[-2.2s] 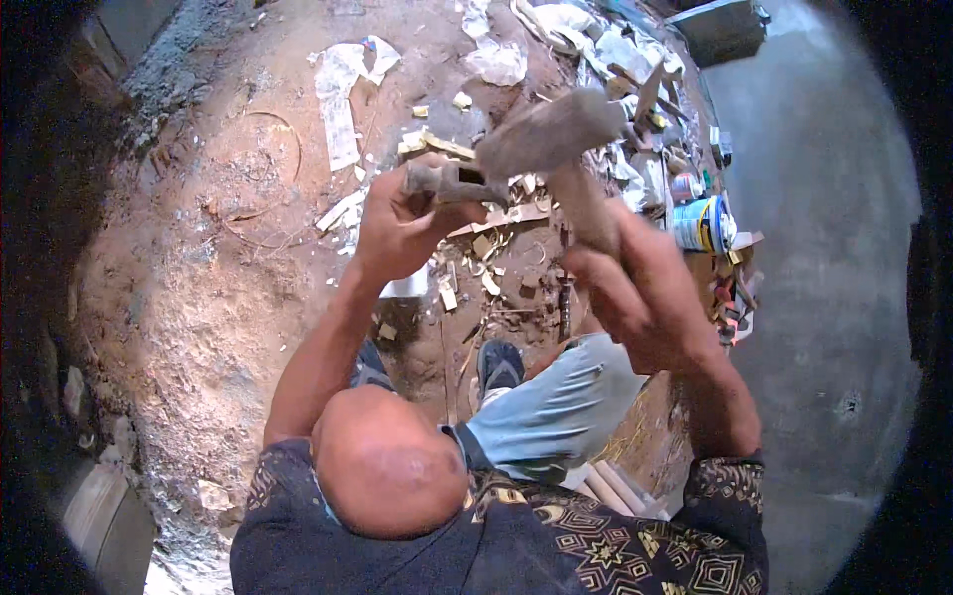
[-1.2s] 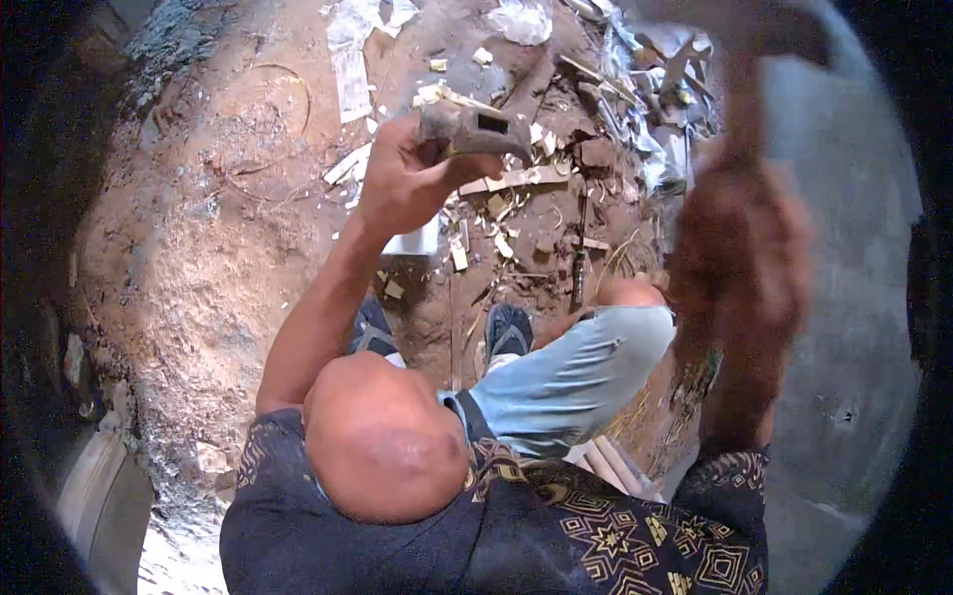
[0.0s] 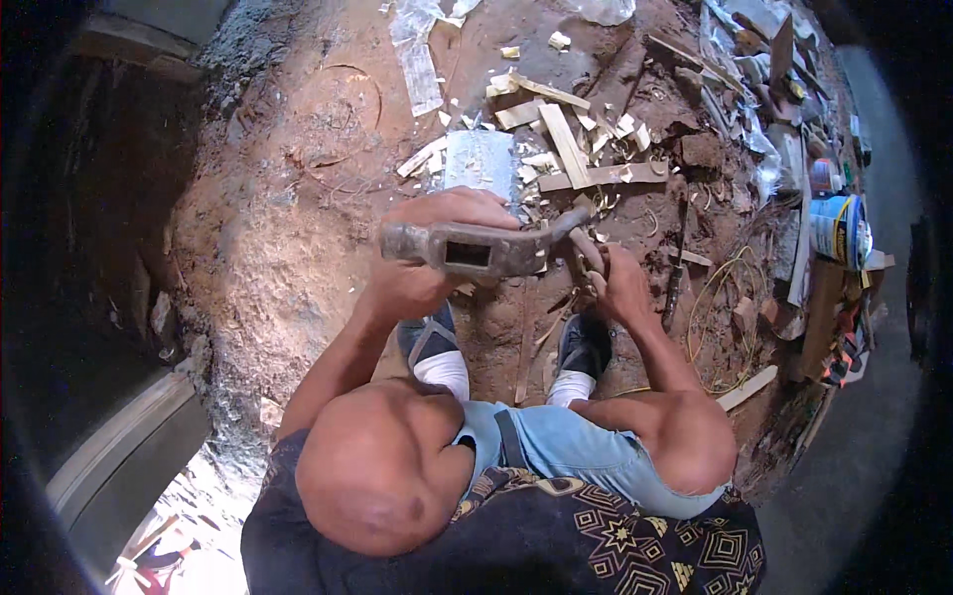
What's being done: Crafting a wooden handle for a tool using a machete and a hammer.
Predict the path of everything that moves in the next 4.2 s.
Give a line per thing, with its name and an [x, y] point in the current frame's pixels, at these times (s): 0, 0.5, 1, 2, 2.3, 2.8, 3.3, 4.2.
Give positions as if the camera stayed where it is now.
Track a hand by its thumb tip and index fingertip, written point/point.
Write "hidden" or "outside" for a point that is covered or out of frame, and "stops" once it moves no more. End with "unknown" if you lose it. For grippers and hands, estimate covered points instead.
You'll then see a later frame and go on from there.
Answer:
claw hammer with pale wooden handle: [474, 250] [583, 159] [578, 206] [380, 170] [349, 205] [280, 257] [195, 374] [163, 297]
small sledgehammer with brown handle: [590, 256] [583, 274] stops
short orange-brown wooden block: [780, 320] [780, 320] [780, 320] [780, 320] [780, 320] [729, 284] [600, 216] [278, 297]
left hand: [488, 260]/[506, 229] [571, 182]/[573, 165] [552, 222]/[570, 188] [428, 168]/[419, 163] [405, 174]/[394, 174] [350, 249]/[322, 261] [198, 347]/[187, 333] [165, 294]/[148, 276]
right hand: [594, 269]/[605, 243] [645, 168]/[653, 126] [669, 232]/[664, 193] [718, 370]/[723, 378] [728, 351]/[741, 357] [757, 296]/[759, 300] [611, 252]/[618, 169] [473, 187]/[480, 163]

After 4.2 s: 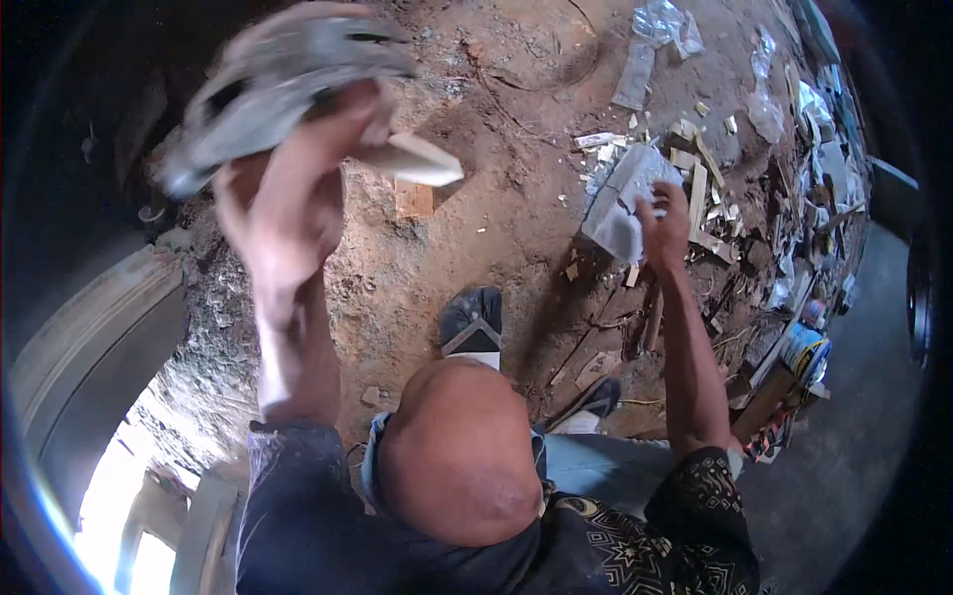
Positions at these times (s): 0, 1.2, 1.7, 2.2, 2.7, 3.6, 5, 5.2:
claw hammer with pale wooden handle: [350, 134] [349, 155] [334, 192] [354, 194] [282, 267] [373, 192] [403, 204] [384, 210]
small sledgehammer with brown handle: [654, 315] [705, 266] [691, 292] outside [686, 527] [486, 412] [540, 518] outside
left hand: [349, 128]/[346, 75] [342, 111]/[272, 87] [343, 146]/[281, 120] [386, 184]/[338, 159] [260, 223]/[241, 196] [411, 182]/[363, 145] [426, 216]/[385, 176] [418, 216]/[381, 183]
right hand: [634, 198]/[649, 183] [689, 293]/[691, 292] [664, 328]/[668, 303] [610, 514]/[660, 425] [612, 415]/[626, 332] [570, 395]/[630, 326] [601, 438]/[645, 376] [619, 464]/[686, 379]

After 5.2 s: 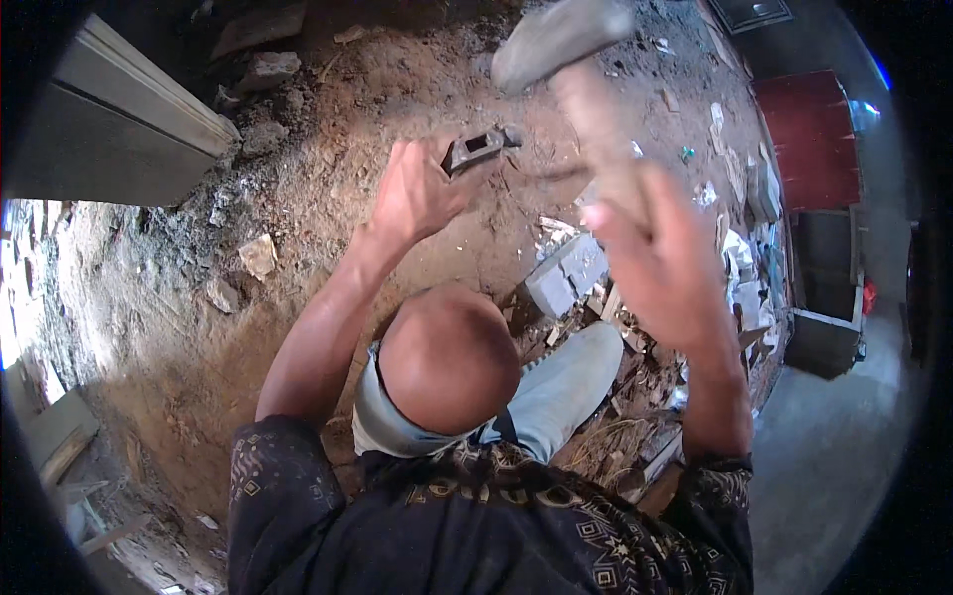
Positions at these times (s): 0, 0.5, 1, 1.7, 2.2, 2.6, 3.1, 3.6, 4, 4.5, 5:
claw hammer with pale wooden handle: [474, 153] [482, 152] [480, 157] [489, 137] [471, 129] [473, 129] [473, 129] [475, 121] [455, 118] [457, 131] [467, 129]
small sledgehammer with brown handle: [593, 119] [593, 119] [577, 132] hidden [649, 137] [553, 153] [550, 147] [610, 121] [736, 75] [541, 119] hidden
left hand: [495, 160]/[476, 142] [498, 162]/[471, 153] [498, 162]/[471, 155] [496, 149]/[479, 124] [492, 144]/[476, 111] [502, 126]/[489, 103] [494, 136]/[478, 113] [492, 129]/[477, 108] [479, 110]/[470, 91] [489, 140]/[477, 114] [485, 133]/[480, 125]
right hand: [610, 206]/[628, 204] [610, 207]/[628, 198] [595, 213]/[617, 209] [733, 211]/[707, 190] [611, 203]/[624, 219] [555, 208]/[585, 205] [579, 189]/[597, 183] [566, 203]/[588, 193] [674, 129]/[664, 146] [538, 169]/[569, 169] [659, 172]/[658, 159]

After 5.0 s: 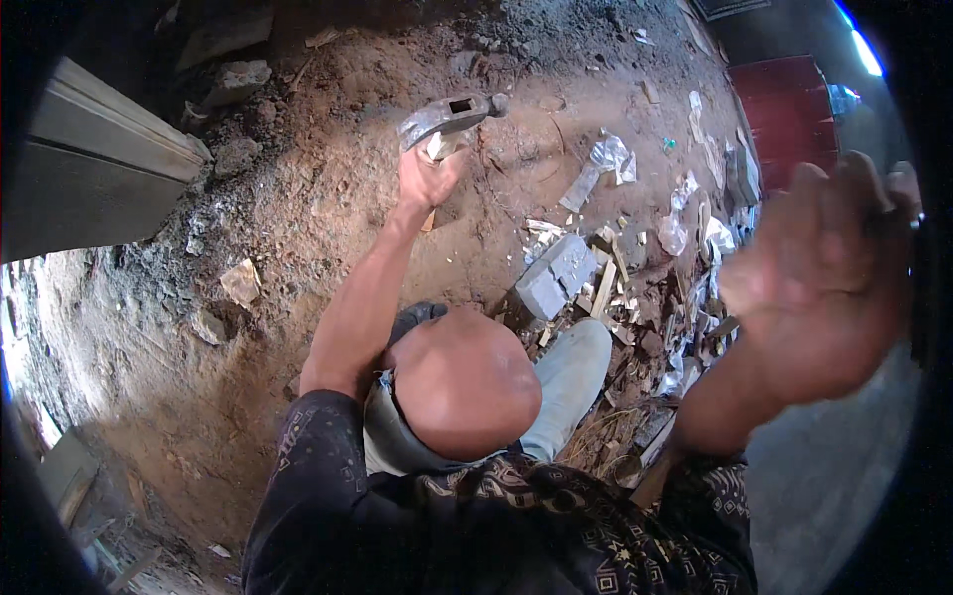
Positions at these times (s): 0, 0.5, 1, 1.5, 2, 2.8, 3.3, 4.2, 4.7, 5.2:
claw hammer with pale wooden handle: [442, 141] [454, 148] [449, 144] [445, 153] [438, 152] [443, 147] [424, 153] [441, 153] stops
small sledgehammer with brown handle: hidden hidden hidden [628, 92] [539, 135] [696, 72] [828, 49] [616, 124] hidden hidden
left hand: [461, 145]/[455, 136] [480, 151]/[476, 130] [470, 145]/[466, 131] [471, 147]/[464, 127] [461, 155]/[454, 138] [471, 151]/[464, 128] [462, 154]/[461, 132] [463, 145]/[453, 131] [469, 141]/[460, 119] [460, 143]/[453, 127]
right hand: [661, 203]/[654, 183] [851, 213]/[833, 180] [790, 205]/[779, 184] [616, 176]/[625, 191] [545, 218]/[568, 228] [811, 214]/[817, 168] [746, 223]/[752, 219] [617, 225]/[626, 224] [698, 240]/[699, 183] [822, 174]/[826, 193]

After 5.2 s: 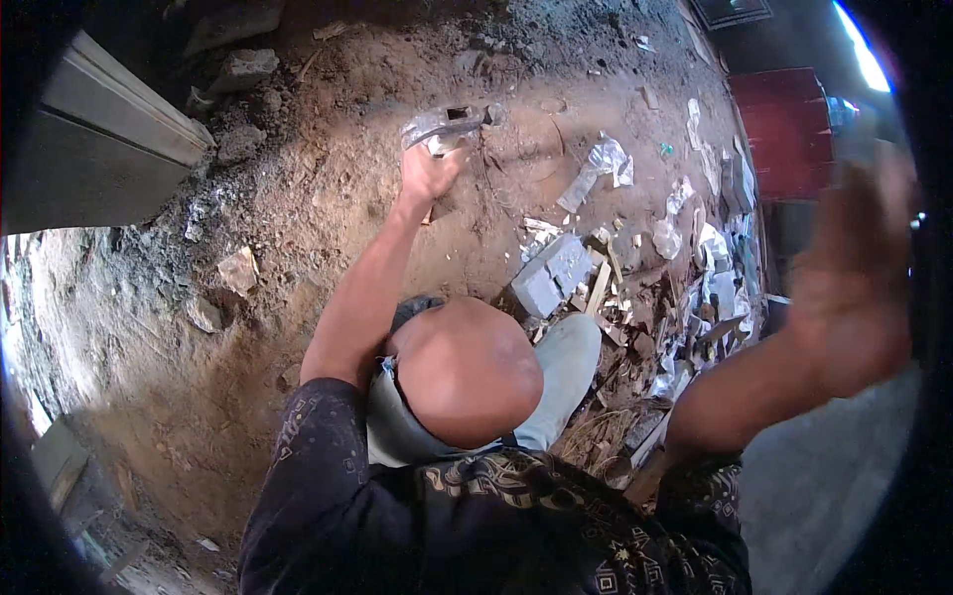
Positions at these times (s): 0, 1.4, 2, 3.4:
claw hammer with pale wooden handle: [439, 143] [438, 149] [412, 146] [464, 157]
small sledgehammer with brown handle: hidden [517, 166] [648, 172] hidden
left hand: [462, 139]/[456, 124] [469, 139]/[461, 115] [441, 145]/[434, 149] [483, 165]/[470, 167]
right hand: [815, 179]/[819, 196] [519, 221]/[540, 221] [617, 248]/[617, 240] [838, 286]/[848, 289]

